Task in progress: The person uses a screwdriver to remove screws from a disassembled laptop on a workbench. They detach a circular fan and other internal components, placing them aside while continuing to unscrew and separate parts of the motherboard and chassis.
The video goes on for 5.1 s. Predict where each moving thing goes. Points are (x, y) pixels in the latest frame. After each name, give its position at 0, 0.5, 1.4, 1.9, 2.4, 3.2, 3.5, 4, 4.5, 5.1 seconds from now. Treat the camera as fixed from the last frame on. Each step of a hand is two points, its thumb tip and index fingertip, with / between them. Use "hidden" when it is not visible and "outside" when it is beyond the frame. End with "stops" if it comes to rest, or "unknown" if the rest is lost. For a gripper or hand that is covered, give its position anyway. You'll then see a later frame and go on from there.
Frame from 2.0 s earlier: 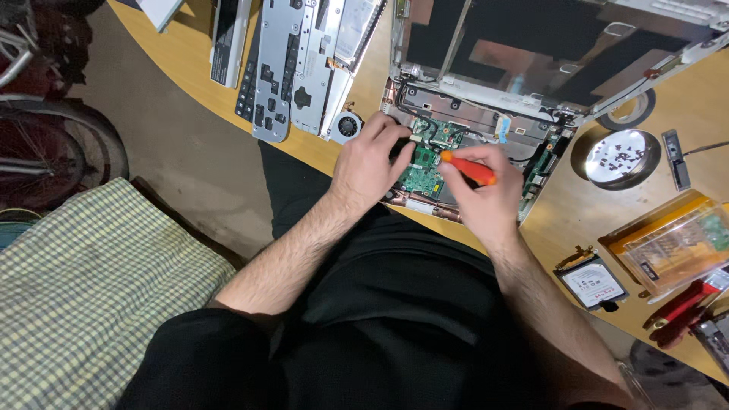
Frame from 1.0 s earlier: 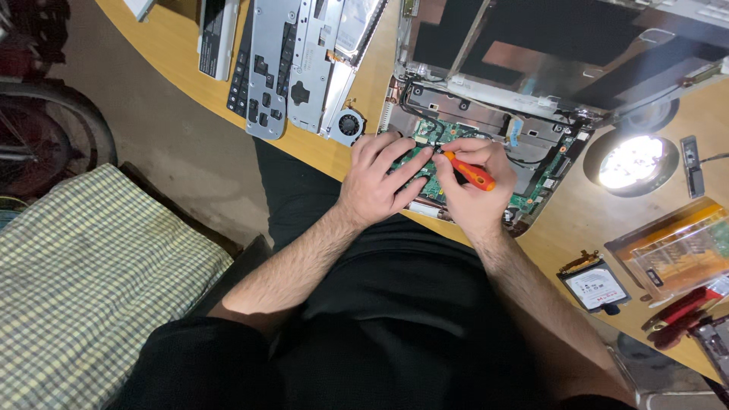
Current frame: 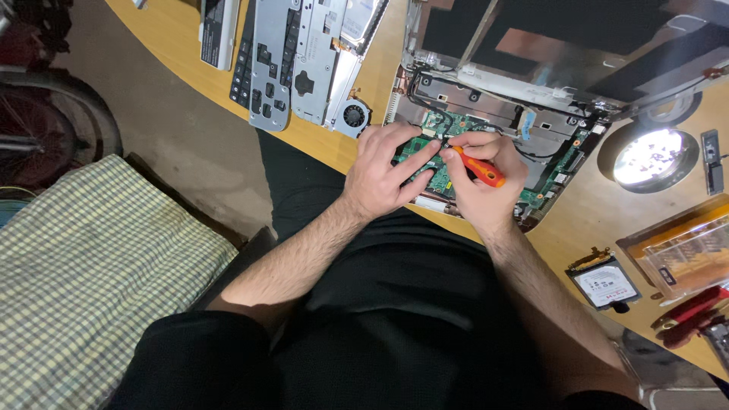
orange-red handled screwdriver: (476, 166) (467, 155) (437, 138) (446, 171) (439, 169) (436, 169) (463, 185) (459, 175) (463, 177) (468, 177)
left hand: (432, 172)/(439, 145) (426, 172)/(433, 147) (423, 172)/(426, 150) (421, 166)/(416, 155) (412, 168)/(409, 157) (415, 163)/(414, 148) (414, 164)/(416, 150) (420, 165)/(422, 138) stops
right hand: (449, 146)/(468, 156) (440, 144)/(462, 143) (417, 144)/(425, 128) (426, 159)/(437, 161) (422, 158)/(433, 163) (419, 156)/(432, 163) (433, 166)/(458, 177) (440, 159)/(456, 166) (445, 161)/(462, 169) (449, 163)/(467, 169)

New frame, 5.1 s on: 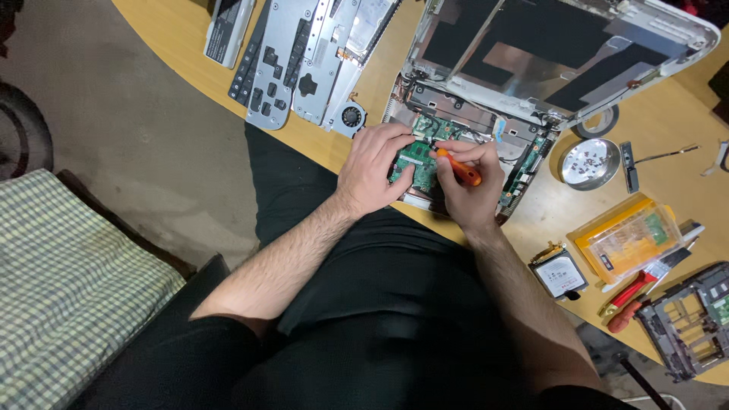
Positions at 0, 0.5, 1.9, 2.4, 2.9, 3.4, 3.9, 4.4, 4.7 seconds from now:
orange-red handled screwdriver: (456, 166) (455, 167) (454, 156) (446, 156) (446, 155) (447, 155) (445, 155) (439, 149) hidden
left hand: (413, 163)/(415, 136) (417, 170)/(415, 135) (420, 139)/(415, 125) (420, 138)/(415, 122) (420, 138)/(417, 122) (410, 130)/(417, 120) (411, 126)/(417, 120) stops
right hand: (439, 155)/(455, 159) (438, 158)/(455, 160) (446, 158)/(453, 154) (438, 149)/(437, 139) (438, 148)/(435, 139) (438, 147)/(434, 140) (438, 149)/(434, 145) (429, 152)/(431, 150) (427, 152)/(432, 151)

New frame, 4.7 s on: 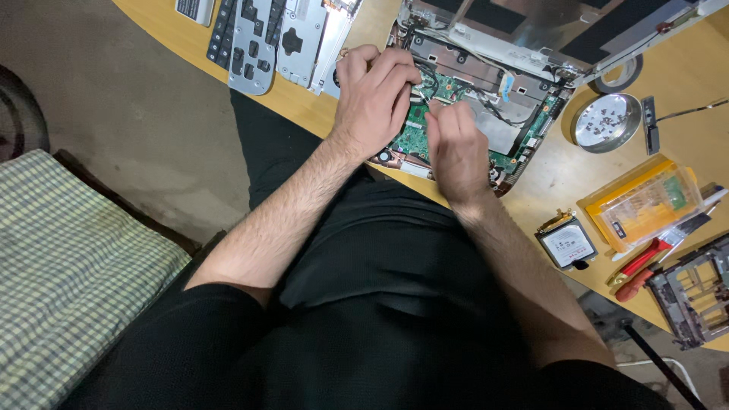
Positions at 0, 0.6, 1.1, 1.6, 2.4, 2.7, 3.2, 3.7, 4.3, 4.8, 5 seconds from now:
orange-red handled screwdriver: hidden hidden hidden hidden (455, 167) (452, 171) (457, 170) (482, 125) stops
left hand: (404, 83)/(416, 79) (396, 92)/(415, 82) (401, 91)/(417, 80) (406, 90)/(417, 87) (414, 75)/(414, 67) (393, 62)/(397, 53) (423, 91)/(426, 80) (439, 98)/(446, 89) (429, 96)/(457, 89) (437, 96)/(449, 88) (438, 98)/(449, 88)
right hand: (427, 115)/(432, 114) (429, 116)/(433, 112) (429, 113)/(432, 111) (434, 111)/(435, 111) (442, 159)/(444, 151) (440, 163)/(441, 154) (441, 165)/(441, 155) (477, 122)/(475, 112) (472, 120)/(472, 108) stops

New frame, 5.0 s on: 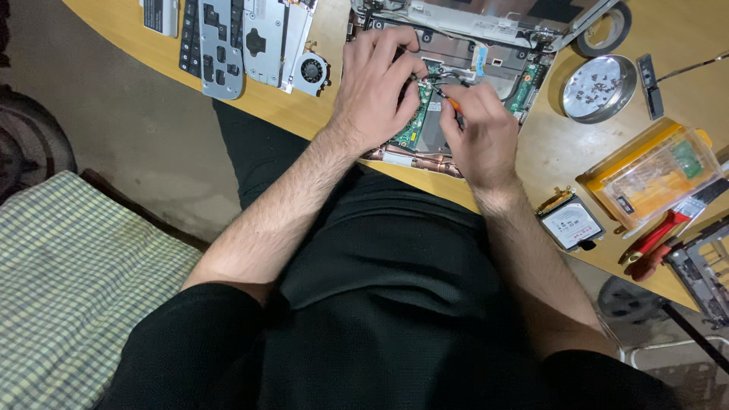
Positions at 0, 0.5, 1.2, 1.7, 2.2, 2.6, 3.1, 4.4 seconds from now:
orange-red handled screwdriver: (456, 106) (455, 106) (489, 101) (490, 54) (471, 54) (471, 41) (470, 49) (562, 138)
left hand: (407, 84)/(417, 72) (406, 82)/(419, 71) (413, 104)/(428, 86) (423, 98)/(430, 86) (431, 70)/(424, 76) (430, 70)/(424, 76) (428, 70)/(424, 78) (425, 95)/(425, 88)
right hand: (448, 102)/(444, 89) (448, 103)/(443, 91) (471, 92)/(477, 71) (477, 55)/(489, 41) (450, 60)/(478, 35) (448, 49)/(471, 29) (446, 53)/(467, 38) (545, 125)/(538, 127)

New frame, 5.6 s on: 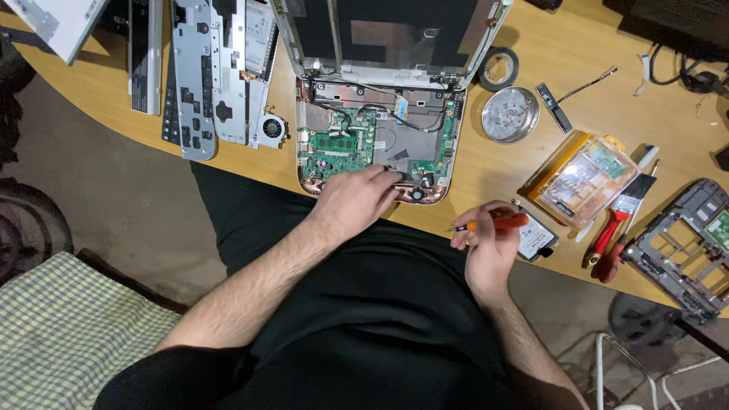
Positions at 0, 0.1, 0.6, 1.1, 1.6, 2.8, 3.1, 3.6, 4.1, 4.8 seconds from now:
orange-red handled screwdriver: (492, 223) (488, 223) (460, 212) (463, 187) (470, 200) (447, 195) (449, 195) (446, 188) (444, 183) (446, 178)
left hand: (396, 193)/(397, 183) (400, 194)/(400, 186) (404, 193)/(400, 188) (415, 174)/(411, 169) (433, 168)/(419, 175) (413, 184)/(406, 180) (416, 174)/(414, 169) (415, 173)/(412, 173) stops
right hand: (483, 210)/(485, 210) (475, 209)/(479, 209) (440, 203)/(454, 202) (444, 179)/(462, 180) (464, 200)/(474, 194) (438, 193)/(437, 186) (438, 193)/(437, 185) (435, 185)/(437, 180) (436, 180)/(437, 178) (435, 174)/(436, 174)

